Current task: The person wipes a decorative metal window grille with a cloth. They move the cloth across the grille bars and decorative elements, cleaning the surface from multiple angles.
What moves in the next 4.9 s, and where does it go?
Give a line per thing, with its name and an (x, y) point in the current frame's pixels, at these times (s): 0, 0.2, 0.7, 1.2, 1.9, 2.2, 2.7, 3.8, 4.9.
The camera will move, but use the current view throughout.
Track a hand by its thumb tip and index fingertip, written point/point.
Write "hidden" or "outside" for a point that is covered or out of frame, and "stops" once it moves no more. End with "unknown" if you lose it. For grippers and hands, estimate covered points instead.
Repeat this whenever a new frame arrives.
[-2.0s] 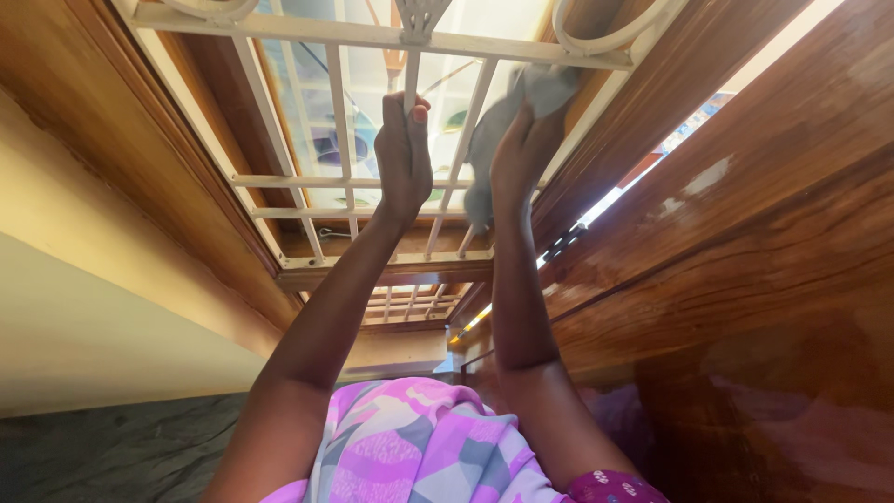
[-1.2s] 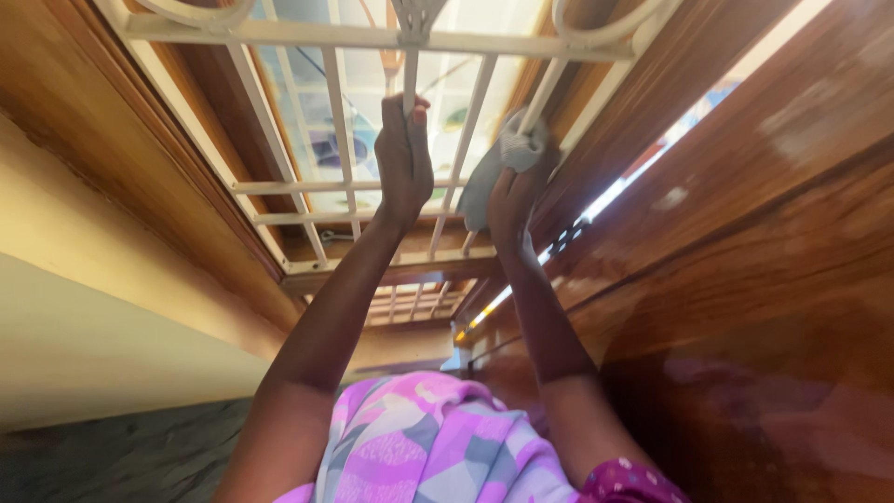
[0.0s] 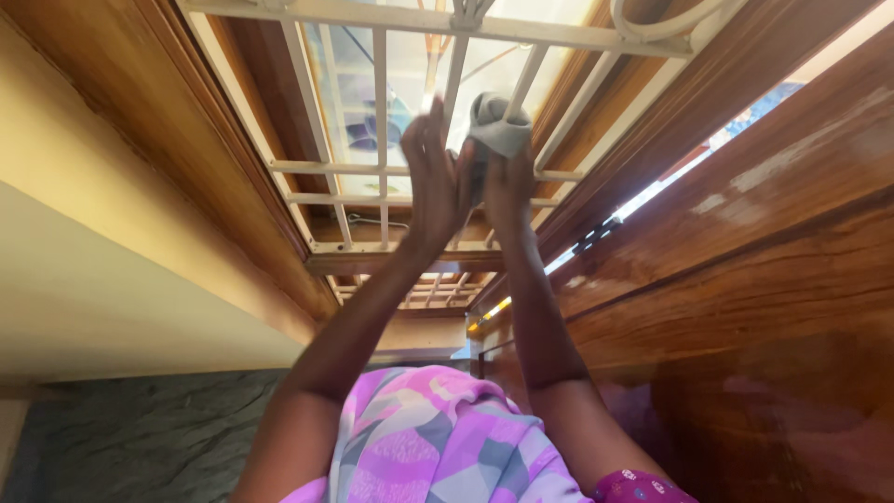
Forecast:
grey cleaning cloth: (497, 131) (510, 162) (428, 111) (445, 96) (391, 168) (304, 223) (364, 140) (391, 100) (272, 181)
left hand: (470, 145)/(442, 104) (476, 191)/(464, 159) (451, 106)/(423, 76) (465, 78)/(464, 57) (379, 175)/(393, 166) (305, 218)/(296, 185) (380, 74)/(373, 62) (410, 84)/(385, 48) (337, 224)/(327, 204)
right hand: (498, 138)/(504, 121) (514, 161)/(523, 141) (510, 137)/(534, 111) (478, 133)/(503, 110) (482, 128)/(500, 102) (480, 128)/(497, 102) (478, 135)/(503, 107) (477, 137)/(508, 107) (481, 144)/(509, 117)

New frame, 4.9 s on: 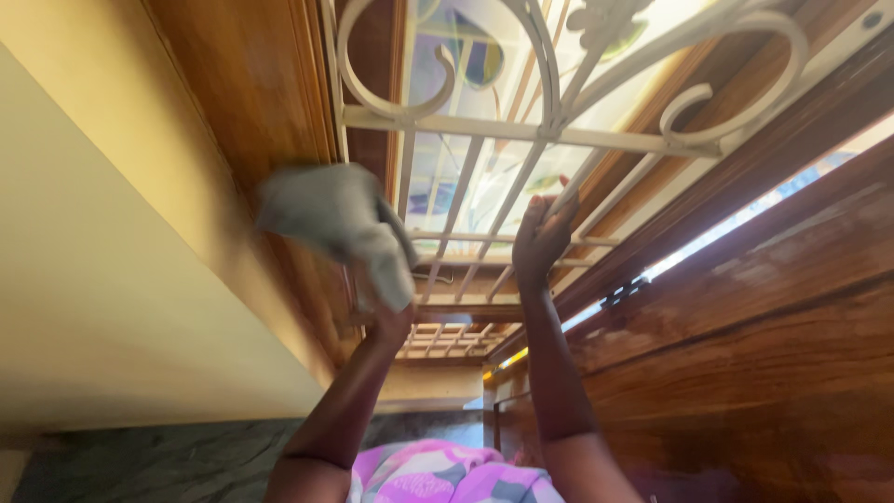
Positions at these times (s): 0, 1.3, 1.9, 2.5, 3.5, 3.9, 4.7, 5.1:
grey cleaning cloth: (342, 224) (397, 223) (474, 171) (485, 163) (517, 174) (524, 177) (504, 180) (500, 209)
left hand: (397, 265)/(388, 246) (387, 219)/(391, 202) (513, 192)/(500, 168) (509, 173)/(509, 171) (535, 202)/(531, 192) (530, 183)/(535, 181) (506, 197)/(504, 197) (507, 216)/(507, 209)
right hand: (539, 201)/(565, 179) (543, 203)/(573, 181) (475, 201)/(487, 180) (475, 187)/(505, 167) (532, 196)/(542, 185) (556, 193)/(553, 179) (551, 195)/(546, 180) (552, 188)/(549, 171)

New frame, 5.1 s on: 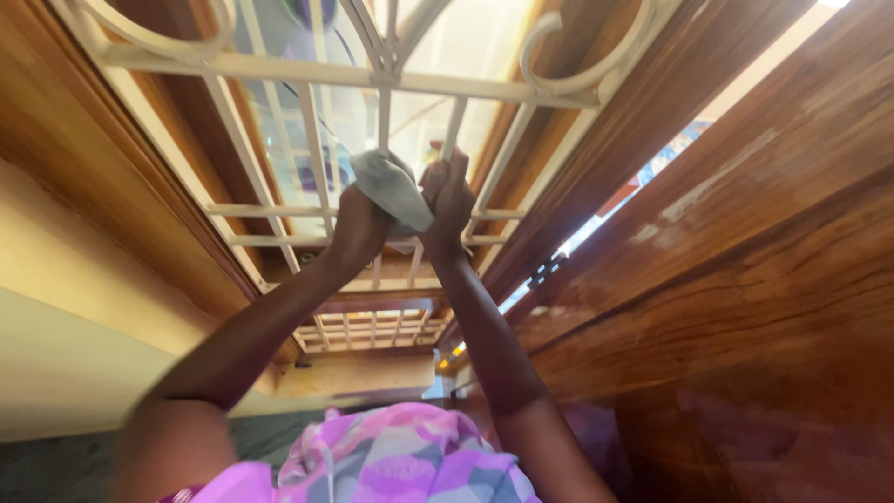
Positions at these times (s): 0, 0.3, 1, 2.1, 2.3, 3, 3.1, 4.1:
grey cleaning cloth: (391, 190) (395, 205) (429, 202) (479, 205) (503, 179) (436, 188) (424, 212) (377, 208)
left hand: (399, 197)/(400, 189) (439, 222)/(433, 199) (438, 215)/(449, 205) (245, 132)/(236, 105) (244, 145)/(256, 137) (249, 145)/(262, 137) (250, 143)/(263, 134) (267, 149)/(281, 147)
right hand: (441, 161)/(439, 143) (505, 166)/(525, 149) (504, 177)/(513, 156) (476, 180)/(494, 161) (486, 151)/(502, 135) (427, 174)/(441, 156) (422, 181)/(435, 163) (371, 185)/(382, 166)

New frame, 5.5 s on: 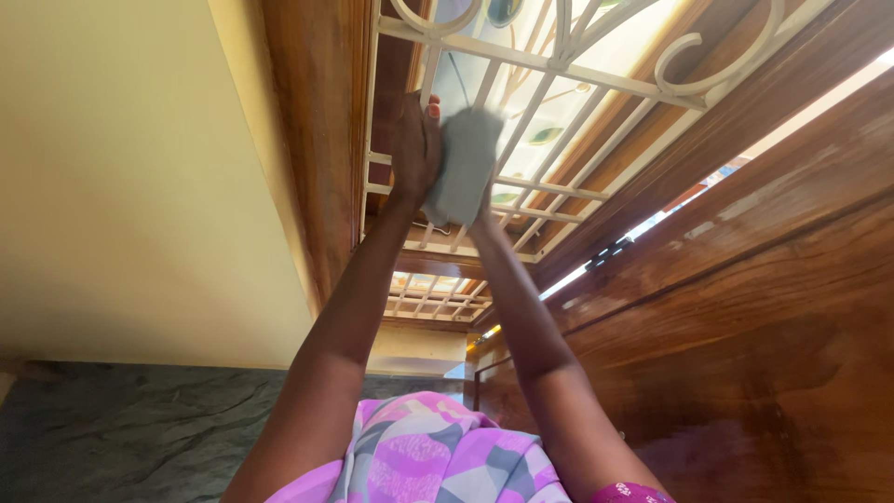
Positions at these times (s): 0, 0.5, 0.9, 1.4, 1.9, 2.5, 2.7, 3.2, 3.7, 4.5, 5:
grey cleaning cloth: (465, 165) (471, 176) (417, 139) (519, 162) (508, 75) (600, 103) (589, 85) (593, 113) (494, 72) (528, 94) (550, 80)
left hand: (429, 102)/(432, 99) (428, 104)/(429, 89) (436, 171)/(406, 139) (487, 156)/(479, 141) (456, 105)/(449, 65) (525, 121)/(520, 63) (502, 99)/(532, 25) (498, 110)/(522, 42) (489, 149)/(486, 102) (545, 126)/(525, 73) (527, 102)/(525, 56)
right hand: (473, 145)/(458, 136) (446, 160)/(442, 144) (411, 149)/(400, 140) (507, 173)/(523, 158) (478, 98)/(492, 72) (580, 127)/(615, 97) (582, 116)/(590, 88) (592, 124)/(607, 102) (473, 103)/(498, 52) (519, 127)/(524, 109) (540, 104)/(580, 75)

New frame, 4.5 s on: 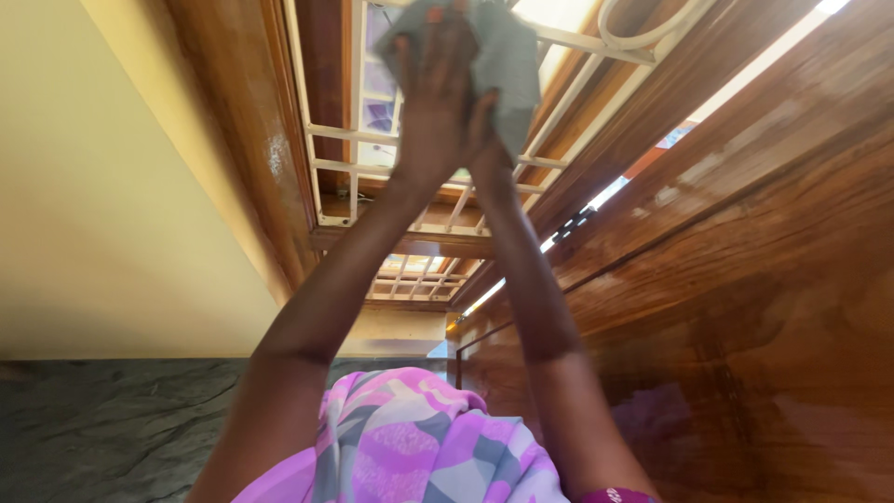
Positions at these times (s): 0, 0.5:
grey cleaning cloth: (482, 59) (500, 41)
left hand: (497, 91)/(471, 34) (477, 65)/(470, 14)
right hand: (478, 96)/(484, 77) (493, 69)/(533, 35)

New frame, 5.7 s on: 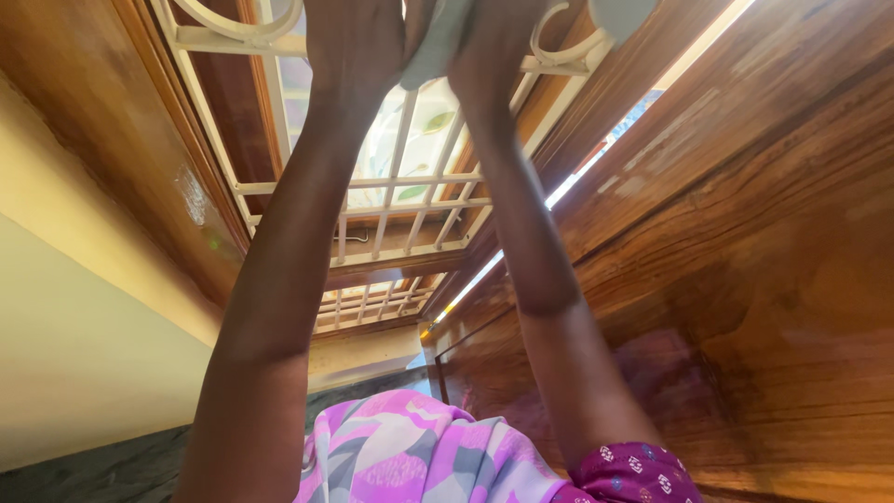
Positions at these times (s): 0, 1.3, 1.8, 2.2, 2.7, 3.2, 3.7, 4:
grey cleaning cloth: (447, 34) (462, 62) (397, 73) (348, 74) (259, 111) (225, 102) (279, 191) (304, 185)
right hand: (470, 27)/(486, 15) (429, 87)/(457, 52) (373, 94)/(398, 47) (339, 117)/(330, 77) (199, 155)/(197, 139) (201, 160)/(196, 153) (278, 230)/(282, 190) (324, 239)/(328, 202)

